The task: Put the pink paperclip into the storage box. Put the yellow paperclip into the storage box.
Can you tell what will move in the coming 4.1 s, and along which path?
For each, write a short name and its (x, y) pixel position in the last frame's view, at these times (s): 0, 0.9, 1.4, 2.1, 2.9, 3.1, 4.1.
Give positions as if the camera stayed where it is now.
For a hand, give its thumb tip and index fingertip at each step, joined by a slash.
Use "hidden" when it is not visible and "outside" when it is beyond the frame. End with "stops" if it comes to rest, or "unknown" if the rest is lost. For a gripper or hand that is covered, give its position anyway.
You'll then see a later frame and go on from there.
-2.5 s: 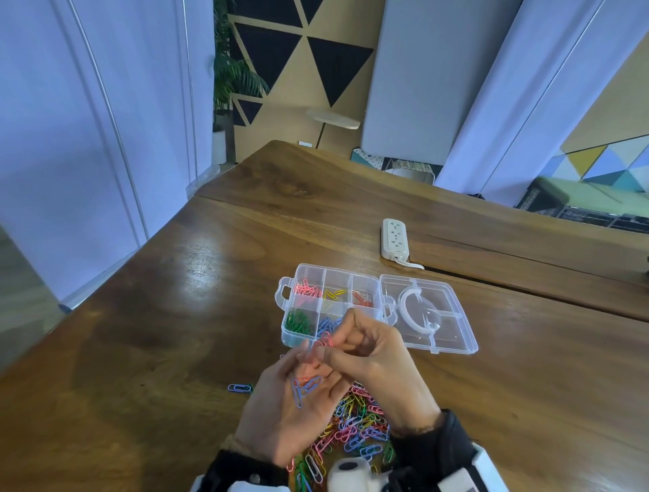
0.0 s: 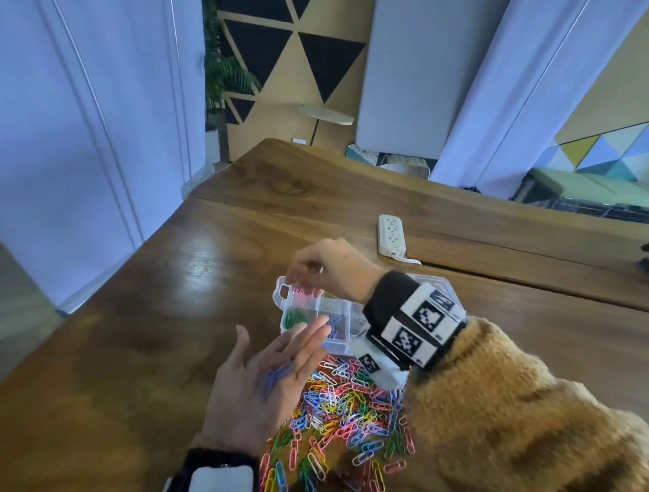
pile of colored paperclips: (343, 416) (343, 416) (343, 416) (343, 416) (338, 424) (329, 430) (374, 433)
orange paperclip: hidden (319, 365) (375, 283) (361, 297) hidden hidden hidden

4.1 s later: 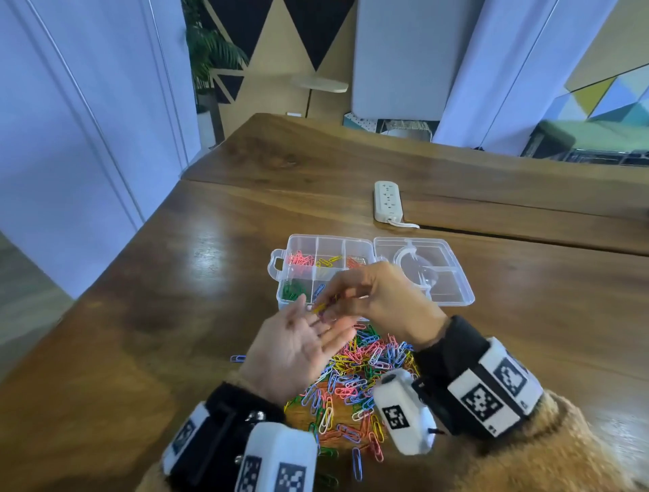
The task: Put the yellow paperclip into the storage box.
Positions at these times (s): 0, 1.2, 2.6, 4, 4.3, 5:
white paperclips: hidden (321, 319) (322, 320) hidden hidden (336, 316)
yellow paperclips: (319, 306) (313, 358) (317, 370) (312, 359) (308, 359) (302, 363)
pink paperclips: hidden (324, 349) (331, 357) (314, 349) (310, 351) (304, 355)
blue paperclips: hidden (314, 339) (321, 353) (302, 349) (297, 349) (296, 351)
left hand: (309, 296)/(342, 300) (329, 296)/(370, 298) (347, 299)/(369, 302) (308, 295)/(361, 311) (306, 288)/(361, 307) (311, 304)/(355, 320)
right hand: (330, 313)/(318, 306) (337, 312)/(326, 307) (327, 316)/(334, 311) (329, 320)/(338, 316) (340, 327)/(343, 330) (341, 317)/(344, 315)

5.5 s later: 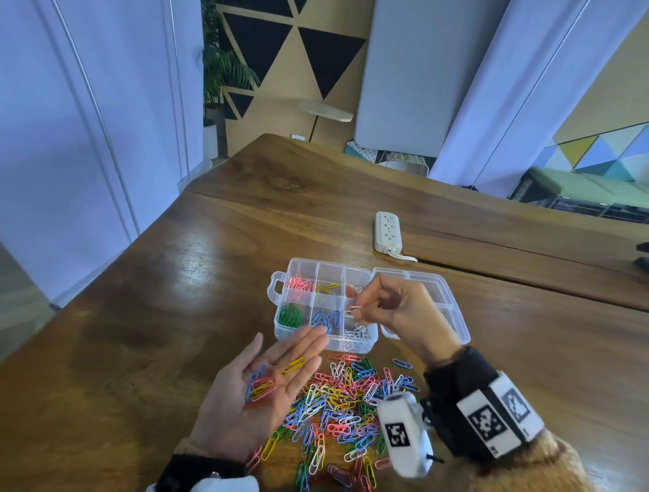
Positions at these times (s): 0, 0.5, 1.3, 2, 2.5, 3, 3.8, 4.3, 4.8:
yellow paperclips: (262, 389) (248, 378) (292, 375) (318, 350) (356, 307) (326, 286) stops
pink paperclips: (263, 383) (248, 373) (296, 369) (299, 381) (286, 370) (272, 360) (303, 368) (312, 376) (312, 385)
orange paperclips: (258, 405) (248, 391) (292, 386) (291, 396) (278, 383) (265, 371) (294, 381) (320, 355) (307, 375)
blue paperclips: (253, 382) (239, 371) (282, 368) (286, 378) (272, 370) (259, 361) (290, 367) (302, 370) (303, 375)
left hand: (280, 330)/(313, 333) (235, 329)/(285, 327) (278, 316)/(335, 330) (294, 326)/(330, 329) unknown
right hand: (352, 314)/(360, 307) (363, 306)/(352, 304) (317, 343)/(314, 341) (304, 361)/(297, 359) (345, 290)/(336, 291) (329, 267)/(323, 271) (309, 370)/(302, 354) (330, 350)/(311, 339) (322, 380)/(314, 371)

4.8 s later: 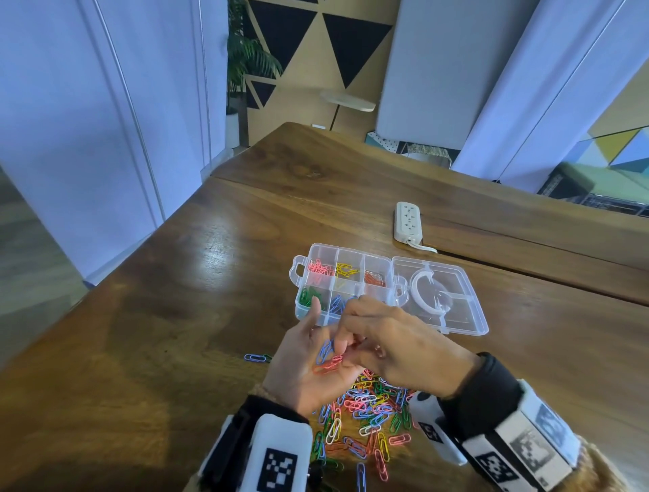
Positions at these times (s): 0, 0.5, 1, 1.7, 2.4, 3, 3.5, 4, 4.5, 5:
pink paperclips: (333, 361) (347, 338) (339, 248) (324, 278) stops
orange paperclips: (328, 352) (315, 369) (316, 345) (316, 317) (310, 339) (304, 362) (379, 248) (376, 278) (376, 278) hidden
blue paperclips: (324, 351) (319, 353) (279, 338) (300, 329) (307, 337) (312, 333) (316, 329) (341, 305) hidden hidden
left hand: (326, 290)/(340, 324) (333, 314)/(368, 316) (310, 308)/(329, 296) (277, 284)/(344, 304) (324, 296)/(342, 301) (298, 298)/(340, 302) (336, 323)/(344, 321) (343, 287)/(357, 287) (282, 308)/(304, 307) (305, 447)/(314, 347)
right hand: (342, 357)/(335, 347) (356, 341)/(356, 340) (346, 257)/(341, 254) (332, 282)/(320, 280) (314, 327)/(306, 314) (305, 357)/(301, 360) (387, 254)/(381, 256) (390, 262)/(375, 267) (390, 330)/(367, 316) (396, 364)/(375, 349)

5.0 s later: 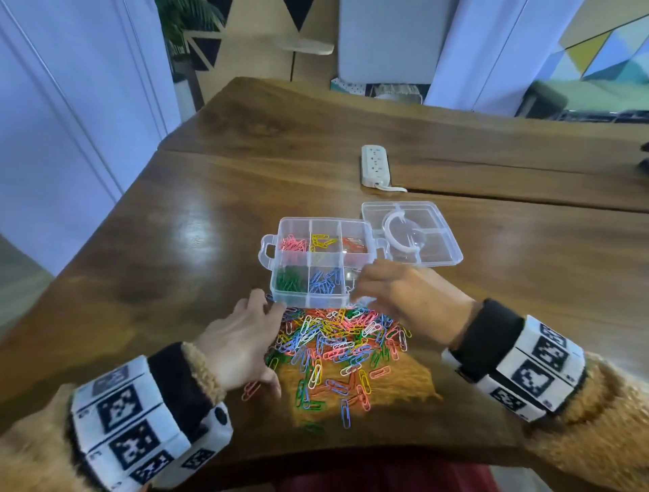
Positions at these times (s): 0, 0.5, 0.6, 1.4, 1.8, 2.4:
yellow and pink paperclips: hidden hidden hidden (350, 283) (322, 285) (321, 307)
left hand: (289, 395)/(287, 303) (320, 415)/(311, 328) (323, 386)/(310, 321) (322, 267)/(326, 271) (332, 267)/(352, 256) (315, 248)/(368, 260)
right hand: (367, 304)/(345, 294) (347, 358)/(331, 316) (344, 349)/(329, 318) (344, 293)/(333, 290) (328, 296)/(302, 281) (318, 311)/(325, 291)

